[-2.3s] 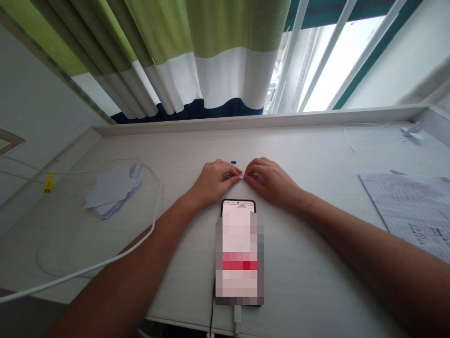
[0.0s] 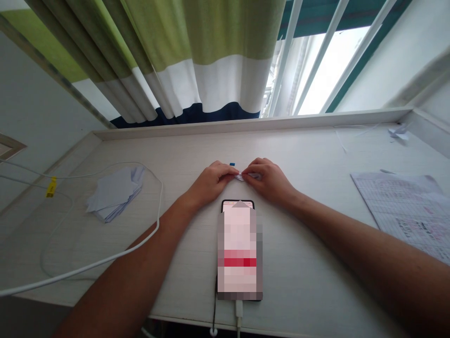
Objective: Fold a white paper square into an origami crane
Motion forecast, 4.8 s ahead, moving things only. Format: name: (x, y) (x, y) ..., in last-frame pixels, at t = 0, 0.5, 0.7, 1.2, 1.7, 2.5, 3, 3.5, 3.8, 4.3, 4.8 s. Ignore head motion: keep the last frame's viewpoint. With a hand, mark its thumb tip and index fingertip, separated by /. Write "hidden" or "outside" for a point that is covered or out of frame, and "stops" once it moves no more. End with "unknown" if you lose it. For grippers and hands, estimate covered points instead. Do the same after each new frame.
left hand: (232, 176)/(241, 175) (243, 177)/(242, 171) (243, 174)/(241, 169) (246, 171)/(241, 174) (241, 175)/(239, 173) (239, 183)/(240, 179) (239, 180)/(239, 182) (239, 178)/(239, 179) (239, 178)/(239, 179) (234, 175)/(230, 175) (236, 176)/(240, 178)
right hand: (245, 173)/(241, 177) (244, 172)/(242, 176) (242, 173)/(241, 177) (243, 169)/(244, 177) (243, 176)/(244, 173) (241, 185)/(238, 185) (243, 177)/(240, 181) (244, 177)/(241, 179) (245, 176)/(242, 178) stops

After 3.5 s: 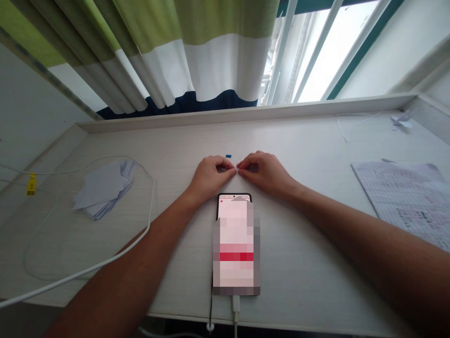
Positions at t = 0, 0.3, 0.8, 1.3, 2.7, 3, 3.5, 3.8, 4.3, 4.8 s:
left hand: (236, 170)/(236, 171) (236, 170)/(236, 171) (231, 166)/(227, 167) (233, 168)/(237, 170) (237, 174)/(239, 176) (235, 171)/(238, 174) (238, 172)/(237, 170) stops

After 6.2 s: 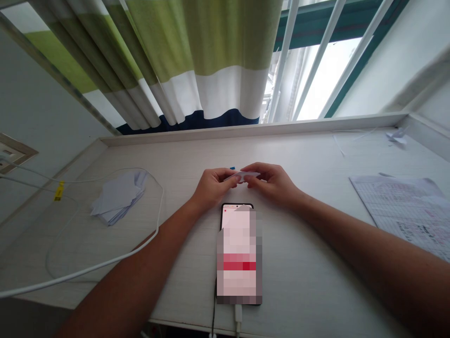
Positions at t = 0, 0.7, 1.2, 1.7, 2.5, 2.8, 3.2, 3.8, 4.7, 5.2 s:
small folded white origami paper: (244, 176) (243, 181) (240, 181) (238, 180) (237, 167) (239, 169) stops
right hand: (245, 177)/(240, 172) (246, 176)/(242, 179) (242, 180)/(244, 179) (239, 181)/(243, 183) (241, 179)/(235, 176) (241, 177)/(241, 177) (241, 176)/(243, 172) stops

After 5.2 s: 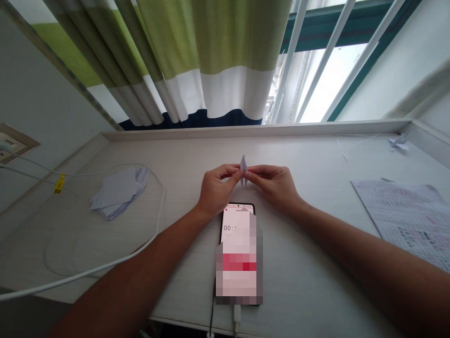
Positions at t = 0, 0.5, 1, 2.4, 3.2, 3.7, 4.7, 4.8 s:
right hand: (243, 175)/(243, 171) (243, 173)/(244, 172) (244, 171)/(247, 173) (244, 174)/(247, 174) (245, 172)/(246, 172) (245, 172)/(255, 167) (244, 174)/(253, 174) (245, 174)/(252, 172)

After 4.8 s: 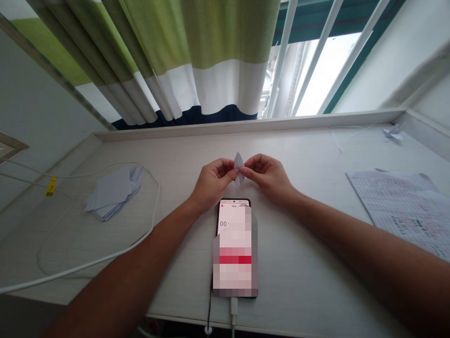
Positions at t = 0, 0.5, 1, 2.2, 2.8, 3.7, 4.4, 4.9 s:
left hand: (244, 170)/(239, 167) (243, 170)/(233, 164) (239, 167)/(230, 164) (247, 173)/(241, 170) (245, 172)/(234, 165) (243, 169)/(238, 164) (243, 169)/(234, 166) (242, 170)/(235, 168)
right hand: (239, 168)/(247, 167) (237, 169)/(241, 171) (239, 167)/(242, 169) (244, 170)/(245, 174) (238, 171)/(238, 171) (239, 169)/(236, 167) (237, 169)/(236, 171) (238, 169)/(241, 169)

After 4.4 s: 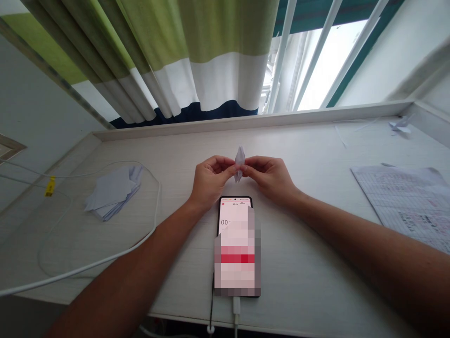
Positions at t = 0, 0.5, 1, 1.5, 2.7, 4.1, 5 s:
right hand: (237, 166)/(237, 168) (239, 166)/(242, 166) (238, 169)/(240, 167) (245, 162)/(248, 161) (244, 165)/(245, 170) (247, 172)/(242, 175) (239, 166)/(240, 168)

